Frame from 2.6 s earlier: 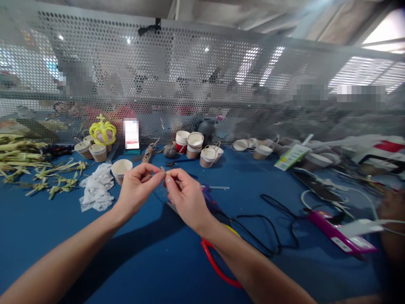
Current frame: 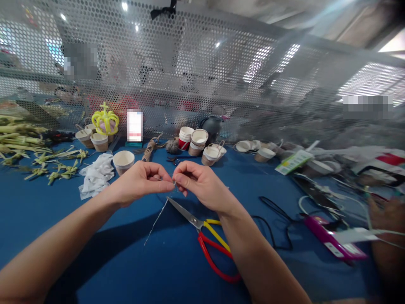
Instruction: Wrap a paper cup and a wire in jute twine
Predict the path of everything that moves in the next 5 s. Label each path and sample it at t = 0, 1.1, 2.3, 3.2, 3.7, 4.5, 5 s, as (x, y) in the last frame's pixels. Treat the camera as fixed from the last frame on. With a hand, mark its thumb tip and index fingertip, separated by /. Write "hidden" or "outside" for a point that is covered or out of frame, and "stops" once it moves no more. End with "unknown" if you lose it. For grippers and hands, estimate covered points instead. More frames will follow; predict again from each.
thin twisted metal wire: (165, 205) (166, 209) (167, 201) (167, 199) (168, 196) (174, 184) (168, 206)
jute twine strand: (174, 182) (176, 180) (173, 179) (169, 168) (171, 170) (175, 180) (175, 183)
left hand: (175, 186)/(168, 187) (175, 180)/(170, 183) (175, 183)/(168, 185) (172, 168)/(166, 172) (173, 172)/(167, 175) (175, 182)/(170, 185) (178, 183)/(170, 186)
right hand: (173, 175)/(177, 181) (175, 170)/(177, 178) (171, 172)/(176, 180) (166, 176)/(169, 180) (173, 172)/(173, 172) (174, 173)/(177, 178) (173, 175)/(175, 178)

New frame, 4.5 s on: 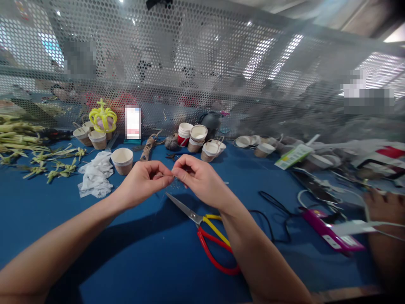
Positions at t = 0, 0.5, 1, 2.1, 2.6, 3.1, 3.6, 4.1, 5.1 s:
thin twisted metal wire: (173, 180) (167, 202) (163, 190) (151, 217) (153, 218) (154, 217) (156, 217) (154, 217) (152, 227)
jute twine strand: (173, 177) (174, 179) (168, 174) (146, 180) stops
left hand: (174, 178)/(169, 182) (177, 179)/(169, 182) (171, 176)/(161, 181) (160, 198)/(153, 203) (162, 196)/(153, 201) (161, 197)/(153, 202) (161, 200)/(155, 204) stops
right hand: (173, 169)/(176, 174) (172, 171)/(173, 174) (166, 168)/(174, 174) (155, 190)/(159, 196) (156, 190)/(159, 194) (156, 188)/(157, 192) (155, 190)/(160, 196) stops

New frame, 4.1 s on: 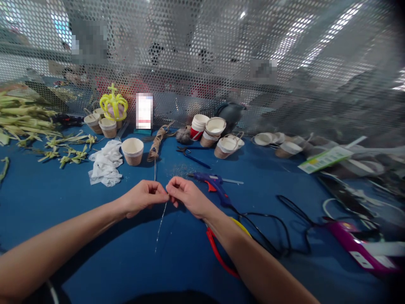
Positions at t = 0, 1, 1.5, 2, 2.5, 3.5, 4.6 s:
thin twisted metal wire: (163, 214) (161, 224) (166, 210) (163, 206) (163, 203) (160, 211) (159, 218)
left hand: (171, 197)/(163, 201) (172, 198)/(164, 201) (165, 184)/(160, 187) (165, 184)/(160, 187) (166, 184)/(161, 187) (167, 196)/(160, 197) (171, 196)/(164, 200)
right hand: (165, 187)/(169, 192) (165, 187)/(169, 192) (159, 195)/(164, 200) (158, 196)/(162, 201) (163, 190)/(164, 193) (166, 183)/(170, 190) (165, 185)/(171, 192)

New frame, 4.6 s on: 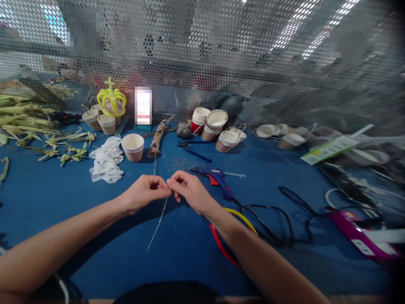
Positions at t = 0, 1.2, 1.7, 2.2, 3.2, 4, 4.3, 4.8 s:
thin twisted metal wire: (162, 213) (166, 201) (161, 208) (164, 208) (161, 210) (161, 207) (161, 206) (162, 204)

